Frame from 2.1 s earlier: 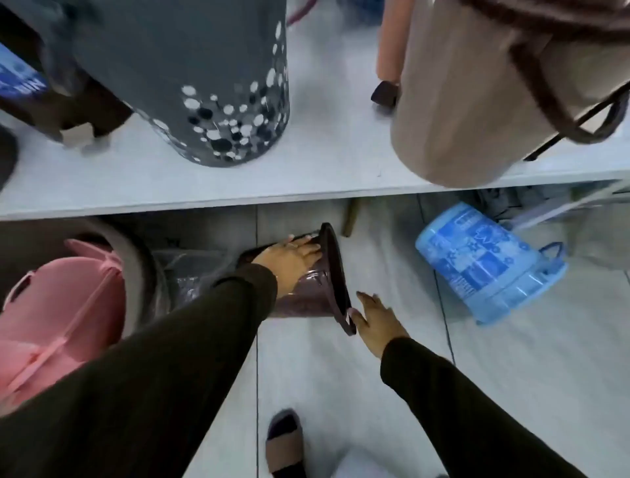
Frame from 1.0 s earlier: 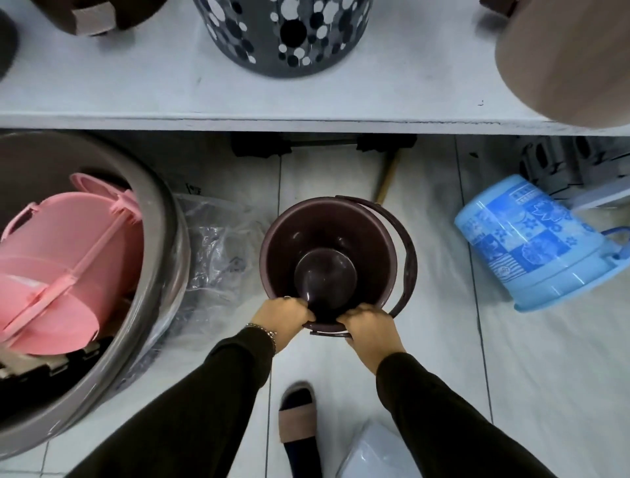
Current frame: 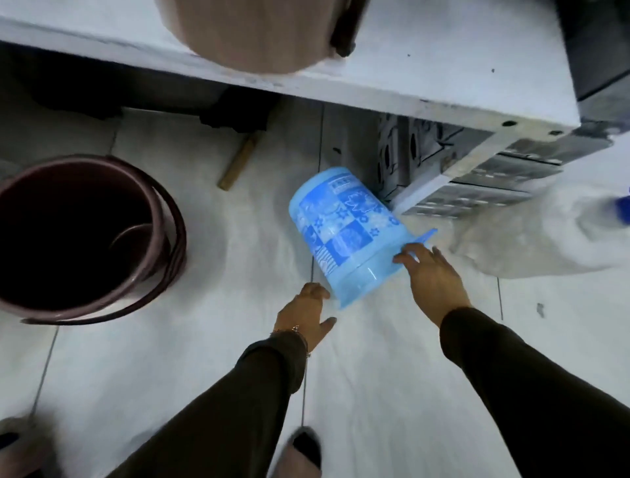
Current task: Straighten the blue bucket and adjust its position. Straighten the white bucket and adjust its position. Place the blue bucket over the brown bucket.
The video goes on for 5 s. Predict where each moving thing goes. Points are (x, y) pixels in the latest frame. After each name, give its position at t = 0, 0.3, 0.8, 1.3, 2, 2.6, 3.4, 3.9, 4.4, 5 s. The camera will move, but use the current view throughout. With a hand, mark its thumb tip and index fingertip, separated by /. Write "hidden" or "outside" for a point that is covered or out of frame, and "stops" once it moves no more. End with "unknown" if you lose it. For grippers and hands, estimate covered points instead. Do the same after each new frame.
blue patterned plastic bucket: (351, 235) (355, 238) (359, 256) (363, 252) (363, 252) (363, 252) (363, 252) (365, 260) (179, 210) (17, 236)
small white plastic bucket: (131, 468) (131, 468) (131, 468) (131, 468) outside (194, 455) (214, 398) stops
left hand: (338, 316)/(331, 293) (350, 308)/(336, 288) (315, 267)/(297, 225) (308, 309)/(291, 261) outside outside/(123, 457) (264, 329)/(236, 307) (327, 300)/(293, 259) (52, 373)/outside outside
right hand: (425, 283)/(403, 263) (411, 256)/(410, 246) (426, 254)/(430, 249) (379, 306)/(402, 269) outside (245, 435)/(255, 431) (396, 324)/(409, 337) (406, 304)/(412, 310) (278, 310)/(315, 247) (95, 267)/(127, 247)

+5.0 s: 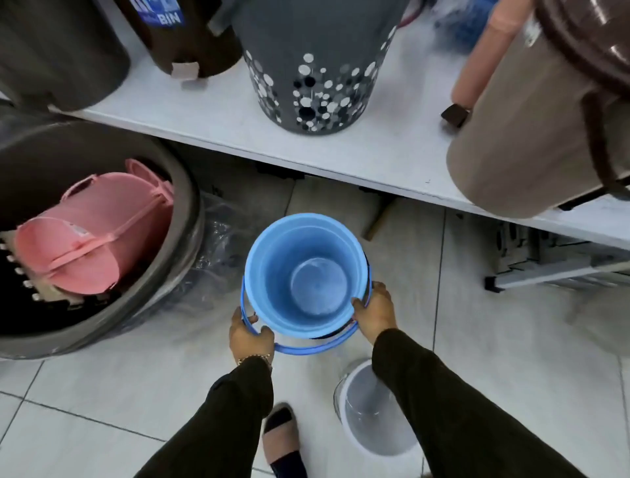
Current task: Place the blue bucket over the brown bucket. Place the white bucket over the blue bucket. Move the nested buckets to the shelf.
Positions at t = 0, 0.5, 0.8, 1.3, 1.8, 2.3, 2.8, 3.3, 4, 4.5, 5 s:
dark brown plastic bucket: (330, 335) (330, 335) (330, 335) (330, 335) hidden hidden hidden (374, 339) hidden hidden outside
blue patterned plastic bucket: (306, 277) (303, 293) (303, 293) (303, 293) (303, 293) (303, 293) (307, 292) (289, 339) hidden hidden outside
small white plastic bucket: (377, 409) (377, 409) (377, 409) (425, 436) (370, 306) (304, 295) (304, 289) (285, 329) hidden hidden outside
left hand: (266, 327)/(243, 306) (300, 354)/(260, 348) (360, 419)/(323, 391) (390, 457)/(376, 403) (315, 344)/(282, 297) (273, 316)/(242, 289) (274, 316)/(266, 310) (246, 374)/(235, 356) unknown
right hand: (353, 304)/(364, 292) (379, 352)/(394, 340) (417, 430)/(433, 404) (477, 457)/(478, 428) (428, 332)/(440, 286) (339, 306)/(345, 283) (338, 298)/(374, 313) (340, 367)/(351, 359) unknown

